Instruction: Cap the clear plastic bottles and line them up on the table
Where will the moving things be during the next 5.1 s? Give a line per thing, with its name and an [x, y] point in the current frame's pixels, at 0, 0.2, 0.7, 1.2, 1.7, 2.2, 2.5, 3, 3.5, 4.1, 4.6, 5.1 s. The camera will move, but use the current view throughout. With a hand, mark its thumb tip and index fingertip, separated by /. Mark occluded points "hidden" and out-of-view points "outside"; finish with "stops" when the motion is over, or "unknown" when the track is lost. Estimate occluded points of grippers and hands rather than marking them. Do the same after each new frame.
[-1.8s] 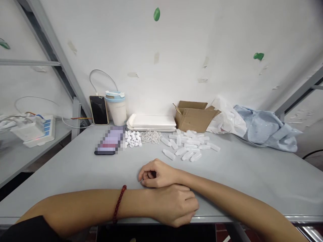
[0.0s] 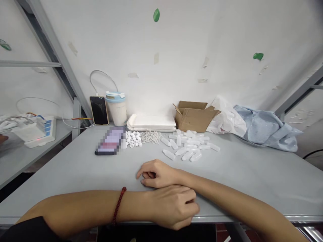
clear plastic bottle: [169, 155] [169, 155] [169, 155] [169, 155] [169, 155] [169, 150] [170, 150] [170, 150] stops
left hand: [191, 216]/[188, 213] [196, 220]/[193, 218] [147, 127]/[150, 127] [146, 145]/[153, 144] [148, 143]/[153, 135] [150, 144]/[154, 137] [151, 146]/[154, 133] [152, 150]/[157, 134] [151, 148]/[156, 137] [155, 151]/[162, 137] [157, 154]/[165, 142] [159, 158]/[166, 147]
right hand: [144, 183]/[137, 181] [141, 181]/[134, 179] [184, 131]/[181, 131] [171, 158]/[167, 152] [172, 154]/[169, 149] [172, 152]/[170, 149] [174, 151]/[170, 148] [174, 151]/[170, 148] [175, 151]/[170, 148] [175, 148]/[173, 142] [174, 150]/[173, 143] [173, 152]/[171, 141]

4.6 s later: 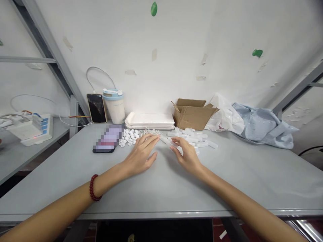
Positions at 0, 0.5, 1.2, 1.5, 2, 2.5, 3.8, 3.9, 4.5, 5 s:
clear plastic bottle: [170, 145] [169, 144] [168, 149] [167, 148] [167, 149] [163, 153] [136, 163] [131, 161] [121, 160] [120, 163]
left hand: [155, 152]/[163, 139] [157, 155]/[164, 144] [158, 154]/[163, 144] [161, 158]/[165, 146] [158, 150]/[159, 146] [160, 156]/[160, 149] [130, 171]/[137, 159] [125, 170]/[133, 157] [115, 168]/[124, 155] [129, 160]/[130, 147]
right hand: [172, 147]/[171, 140] [170, 150]/[169, 138] [168, 154]/[165, 144] [167, 154]/[165, 144] [166, 155]/[167, 146] [166, 156]/[163, 150] [163, 160]/[164, 149] [164, 157]/[165, 149] [164, 155]/[164, 144] [162, 154]/[164, 144]

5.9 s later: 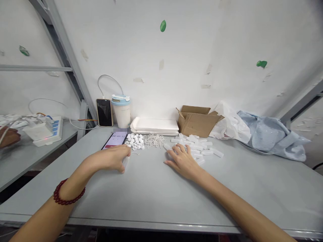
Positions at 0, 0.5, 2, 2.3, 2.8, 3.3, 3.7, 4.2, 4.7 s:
clear plastic bottle: [167, 147] [170, 149] [169, 159] [168, 159] [169, 159] [169, 164] [171, 161] [172, 160] [170, 156]
left hand: [122, 169]/[127, 159] [135, 150]/[132, 147] [167, 157]/[164, 157] [167, 156]/[166, 157] [168, 155]/[166, 156] [166, 153]/[164, 157] [162, 152]/[162, 155] [165, 157]/[164, 163] [166, 159]/[172, 155]
right hand: [166, 161]/[168, 155] [171, 157]/[169, 152] [166, 163]/[168, 164] [166, 163]/[168, 165] [166, 161]/[164, 162] [168, 159]/[163, 159] [171, 155]/[167, 155] [170, 156]/[169, 153] [171, 160]/[170, 150]

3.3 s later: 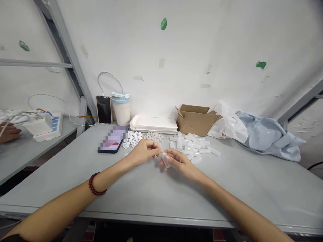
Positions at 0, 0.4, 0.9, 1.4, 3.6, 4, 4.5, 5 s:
clear plastic bottle: [166, 160] [168, 157] [169, 157] [166, 154] [167, 153] [173, 147] [170, 152] [165, 153]
left hand: [163, 151]/[162, 154] [160, 149]/[160, 152] [163, 154]/[161, 160] [164, 156]/[169, 152] unknown
right hand: [166, 156]/[161, 156] [168, 152]/[165, 152] [168, 153]/[167, 150] [168, 157]/[168, 148] [170, 159]/[167, 153] [176, 151]/[175, 147] [171, 155]/[170, 149] [168, 158]/[165, 149]

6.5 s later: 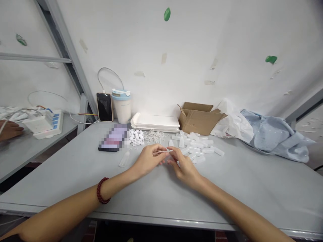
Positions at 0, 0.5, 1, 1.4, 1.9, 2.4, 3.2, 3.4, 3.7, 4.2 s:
clear plastic bottle: [168, 159] [168, 158] [170, 157] [170, 160] [163, 160] [133, 159] [130, 164] stops
clear plastic bottle: [171, 143] [171, 143] [171, 143] [171, 143] [171, 143] [171, 143] [170, 146] [168, 147] [167, 151] [174, 152]
left hand: [169, 153]/[168, 153] [169, 154]/[167, 159] [167, 154]/[167, 158] [169, 166]/[173, 154] [164, 165]/[167, 156] [132, 168]/[136, 154] [153, 142]/[155, 143] [155, 142]/[156, 145] [154, 141]/[156, 144] [156, 134]/[154, 136]
right hand: [171, 161]/[166, 149] [169, 161]/[165, 152] [169, 156]/[168, 152] [171, 155]/[165, 152] [166, 161]/[163, 158] [173, 155]/[169, 148] [174, 152]/[169, 150] [172, 153]/[167, 151] [171, 155]/[167, 153] [172, 153]/[172, 151]

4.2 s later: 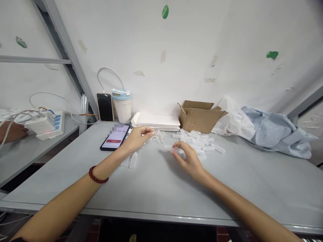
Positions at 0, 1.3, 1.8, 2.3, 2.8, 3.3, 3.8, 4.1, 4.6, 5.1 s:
clear plastic bottle: [175, 150] [170, 152] [167, 156] [171, 156] [174, 154] [151, 153] [141, 160] stops
left hand: [157, 133]/[155, 135] [166, 149]/[168, 150] [167, 155]/[169, 155] [162, 152]/[168, 144] [171, 160]/[173, 151] [151, 161]/[155, 149] [139, 167]/[144, 157] [135, 168]/[142, 157] [145, 135]/[147, 137] [146, 134]/[148, 136]
right hand: [173, 151]/[172, 150] [169, 156]/[172, 155] [168, 159]/[163, 156] [168, 157]/[170, 153] [169, 154]/[170, 152] [172, 152]/[174, 143] [175, 155]/[175, 147] [182, 155]/[176, 149] [187, 155]/[177, 150] [187, 154]/[177, 152]

